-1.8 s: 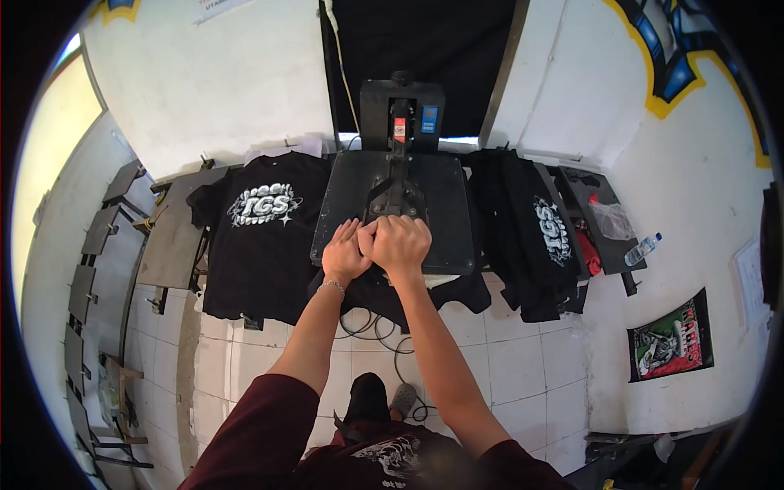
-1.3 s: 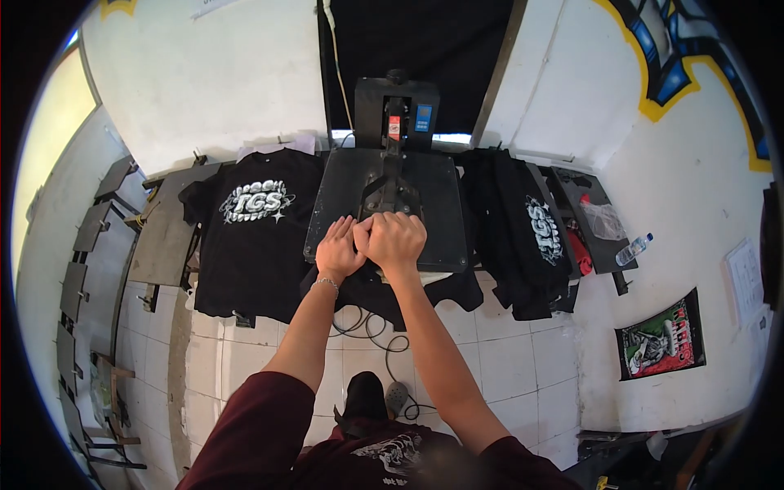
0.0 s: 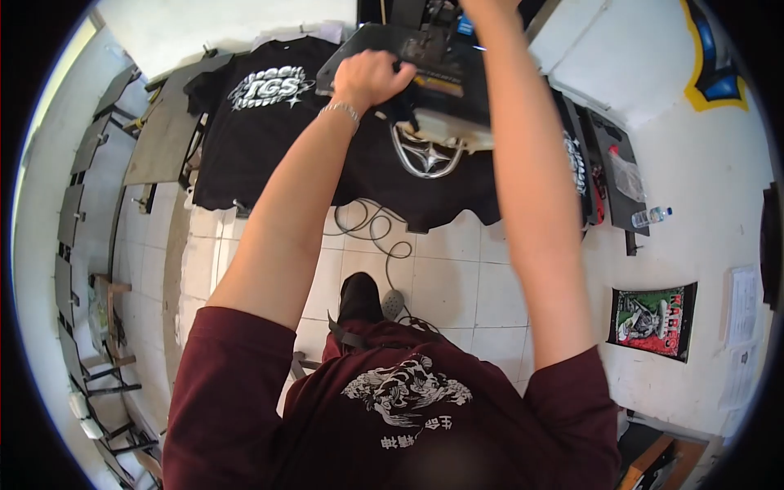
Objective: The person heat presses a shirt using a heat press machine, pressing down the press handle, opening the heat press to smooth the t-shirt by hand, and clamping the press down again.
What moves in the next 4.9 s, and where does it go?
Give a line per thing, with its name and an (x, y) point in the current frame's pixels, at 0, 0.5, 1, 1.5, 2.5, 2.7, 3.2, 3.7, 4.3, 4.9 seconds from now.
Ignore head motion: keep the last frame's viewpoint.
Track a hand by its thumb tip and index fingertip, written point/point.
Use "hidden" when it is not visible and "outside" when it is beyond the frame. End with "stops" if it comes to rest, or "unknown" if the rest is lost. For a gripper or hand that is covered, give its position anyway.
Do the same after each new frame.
black heat press lid with lever handle: (419, 64) (430, 46) (440, 29) (451, 13) (451, 13) (451, 13) (451, 13) (457, 9) (461, 17) (442, 45)

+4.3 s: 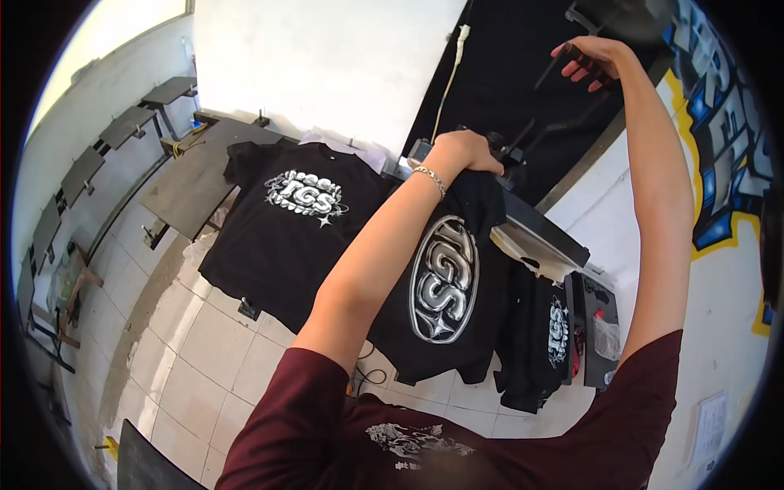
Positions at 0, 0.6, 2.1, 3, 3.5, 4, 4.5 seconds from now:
black heat press lid with lever handle: (502, 198) (479, 225) (442, 263) (444, 258) (438, 263) stops
left hand: (498, 174)/(472, 159) (462, 190)/(459, 193) (430, 300)/(419, 266) (429, 299)/(424, 269) (423, 304)/(421, 276) stops
right hand: (561, 46)/(560, 59) (551, 107)/(575, 133) (455, 276)/(454, 295) (462, 265)/(458, 283) (437, 288)/(437, 302) (440, 290)/(438, 303) (443, 292)/(441, 304)

